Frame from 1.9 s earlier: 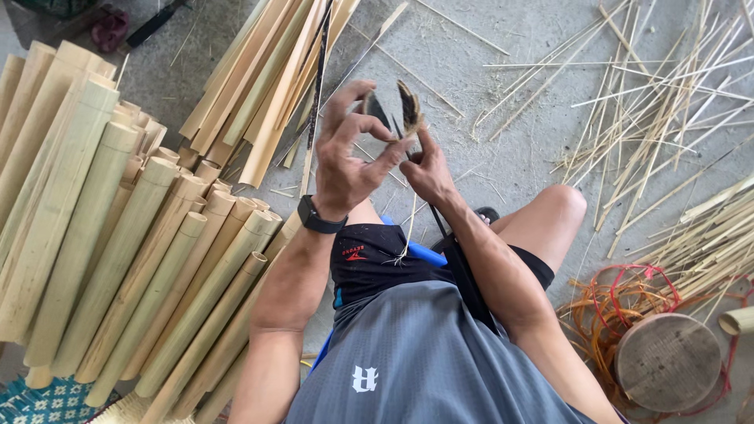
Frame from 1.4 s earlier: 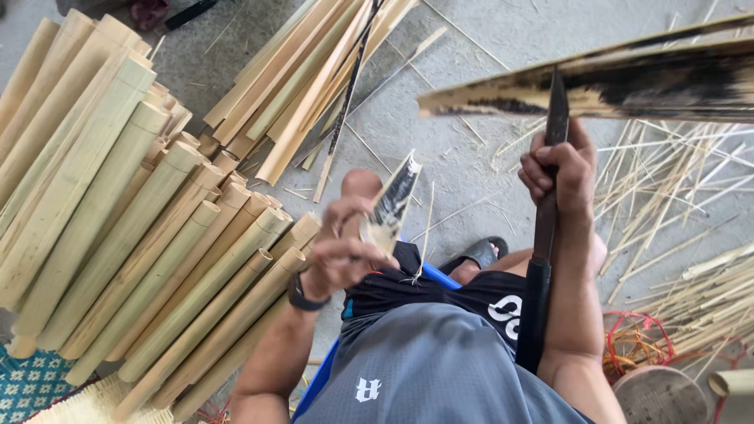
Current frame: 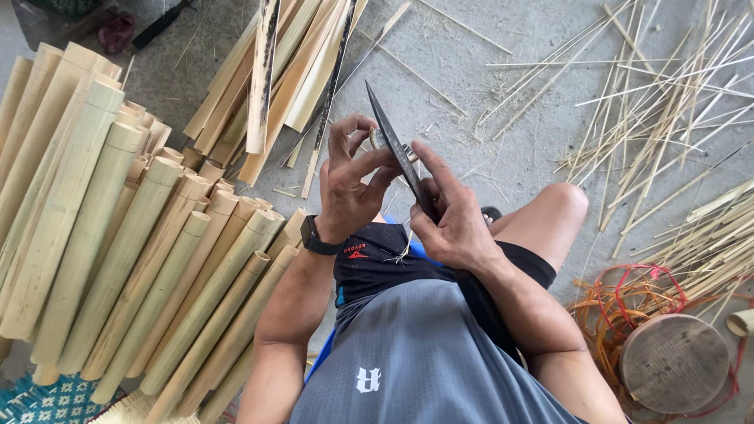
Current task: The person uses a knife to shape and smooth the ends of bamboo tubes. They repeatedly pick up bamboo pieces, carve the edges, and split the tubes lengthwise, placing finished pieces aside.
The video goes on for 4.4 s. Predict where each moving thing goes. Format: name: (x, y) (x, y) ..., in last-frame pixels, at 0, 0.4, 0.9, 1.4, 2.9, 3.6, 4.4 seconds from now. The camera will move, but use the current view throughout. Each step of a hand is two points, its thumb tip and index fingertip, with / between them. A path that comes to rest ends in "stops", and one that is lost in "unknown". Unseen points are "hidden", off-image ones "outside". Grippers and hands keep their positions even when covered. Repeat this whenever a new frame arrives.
long black-handled knife: (429, 212) (430, 219) (432, 205) (425, 211) (434, 229) (429, 212) (435, 199)
split bamboo slat with blackened inside: (392, 147) (391, 154) (401, 151) (403, 155) (414, 166) (416, 155) (419, 144)
left hand: (401, 167)/(402, 155) (402, 175)/(399, 165) (405, 172)/(404, 160) (408, 175)/(411, 156) (410, 187)/(414, 175) (408, 171)/(412, 157) (404, 165)/(402, 156)
right hand: (420, 212)/(420, 144) (424, 218)/(418, 144) (430, 213)/(431, 143) (423, 219)/(428, 136) (432, 231)/(438, 140) (426, 215)/(444, 134) (432, 204)/(443, 131)

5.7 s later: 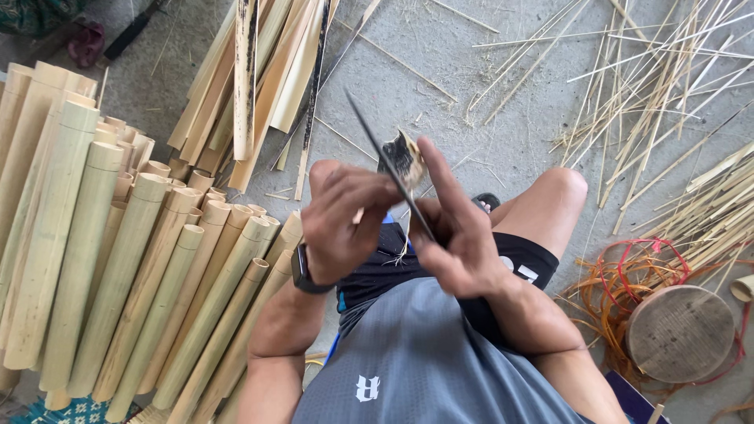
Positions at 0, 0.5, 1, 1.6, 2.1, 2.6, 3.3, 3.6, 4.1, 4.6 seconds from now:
long black-handled knife: (422, 224) (431, 192) (418, 211) (419, 213) (423, 200) (415, 210) (430, 215) (423, 189) (406, 169) (405, 160)
split bamboo slat with blackened inside: (403, 165) (403, 133) (404, 143) (406, 149) (401, 133) (399, 137) (404, 112) (372, 56) (350, 54) (339, 50)
left hand: (391, 180)/(392, 175) (389, 160)/(386, 147) (391, 167)/(391, 156) (388, 173)/(390, 163) (387, 161)/(383, 151) (384, 167)/(387, 151) (397, 148)/(386, 125) (381, 82)/(375, 76) (340, 23)/(333, 30) (331, 32)/(327, 24)
right hand: (420, 229)/(429, 135) (424, 205)/(432, 123) (417, 214)/(435, 122) (418, 221)/(432, 126) (417, 206)/(423, 129) (414, 213)/(429, 124) (396, 159)/(394, 116) (397, 172)/(403, 142) (401, 171)/(417, 175) (402, 169)/(418, 171)

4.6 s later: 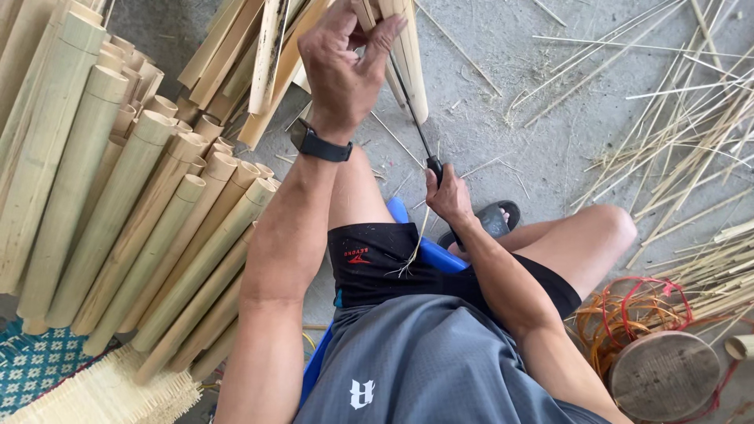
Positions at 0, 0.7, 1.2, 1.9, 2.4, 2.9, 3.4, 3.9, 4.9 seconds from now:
long black-handled knife: (431, 159) (472, 184) (512, 120) (574, 122) (662, 217) (725, 285) (667, 275) (648, 266) (580, 204)
split bamboo slat with blackened inside: (406, 53) (431, 176) (419, 299) (419, 299) (419, 299) (419, 299) (416, 217) (365, 127) (315, 39)
thin bamboo strip: hidden hidden (429, 90) (426, 69) outside (216, 53) stops
left hand: (397, 23)/(392, 10) (414, 200)/(419, 194) (449, 148)/(449, 119) (442, 121)/(446, 104) (351, 89)/(353, 68) (395, 146)/(440, 140) (387, 231)/(414, 236) (378, 63)/(366, 36) (273, 228)/(263, 220)
right hand: (426, 169)/(442, 172) (461, 182)/(459, 197) (441, 170)/(464, 155) (488, 156)/(507, 153) unknown

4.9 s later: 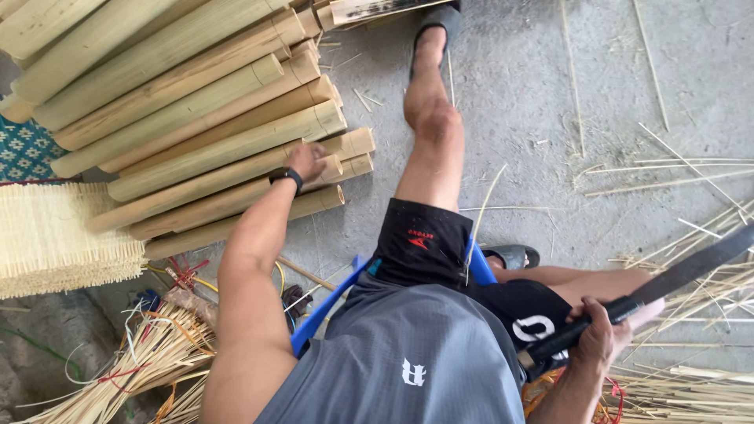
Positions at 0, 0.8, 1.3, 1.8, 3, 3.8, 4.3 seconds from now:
long black-handled knife: (636, 300) (601, 277) (576, 293) (580, 327) (572, 270) (515, 250) (517, 256)
hollow bamboo tube: (159, 61) (169, 73) outside hidden outside outside outside
left hand: (330, 159)/(324, 146) (284, 56)/(268, 20) (284, 20)/outside (592, 129)/(627, 35) (610, 212)/(659, 161) (615, 212)/(624, 198) (616, 222)/(635, 216)
right hand: (591, 294)/(597, 295) (599, 282)/(584, 270) (599, 291)/(575, 273) (589, 297)/(577, 305) (574, 245)/(651, 184) (530, 193)/(545, 173) (535, 182)/(533, 181)

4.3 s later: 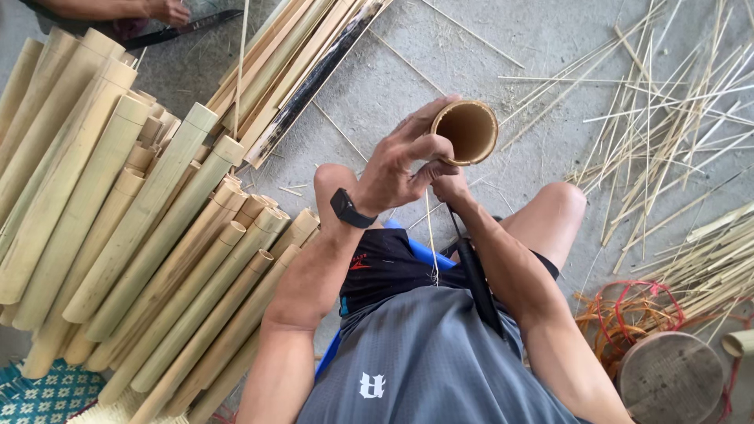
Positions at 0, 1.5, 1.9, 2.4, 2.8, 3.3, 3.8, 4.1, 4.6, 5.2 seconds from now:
long black-handled knife: (457, 230) (446, 214) (443, 210) (440, 208) (438, 211) (439, 210) (440, 213) (451, 223) (451, 211) (453, 215)
hollow bamboo tube: (463, 132) (426, 122) (420, 133) (421, 134) (413, 128) (418, 136) (419, 137) (426, 147) (423, 127) (429, 136)
left hand: (452, 163)/(449, 152) (431, 162)/(424, 146) (422, 169)/(421, 151) (425, 176)/(422, 157) (419, 168)/(414, 156) (423, 170)/(420, 155) (424, 170)/(423, 156) (428, 174)/(425, 161) (424, 167)/(421, 151) (430, 168)/(427, 156)
right hand: (428, 168)/(428, 168) (425, 186)/(439, 128) (437, 204)/(463, 125) (434, 210)/(466, 125) (425, 195)/(437, 133) (433, 207)/(465, 127) (433, 207)/(465, 126) (438, 215)/(466, 131) (439, 209)/(463, 128) (442, 208)/(475, 118)

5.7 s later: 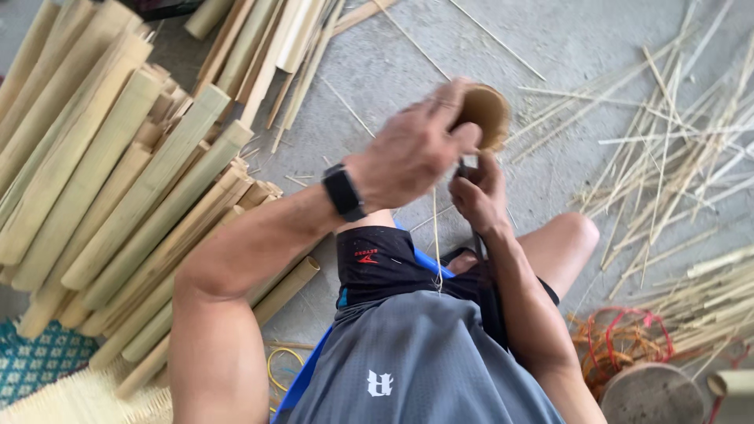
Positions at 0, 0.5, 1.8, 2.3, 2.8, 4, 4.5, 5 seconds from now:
long black-handled knife: (477, 236) (501, 257) (458, 208) (459, 219) (463, 213) (456, 212) (469, 226) (459, 212)
hollow bamboo tube: (477, 118) (498, 141) (446, 130) (445, 128) (448, 133) (440, 134) (452, 146) (439, 130)
left hand: (463, 144)/(454, 132) (503, 188)/(508, 177) (438, 166)/(447, 149) (443, 165)/(437, 154) (447, 170)/(446, 155) (439, 169)/(437, 154) (450, 177)/(445, 164) (436, 169)/(434, 157)
right hand: (456, 183)/(461, 162) (486, 197)/(490, 187) (451, 202)/(491, 120) (438, 189)/(460, 128) (458, 209)/(492, 129) (451, 210)/(487, 128) (457, 217)/(498, 126) (448, 207)/(478, 130)

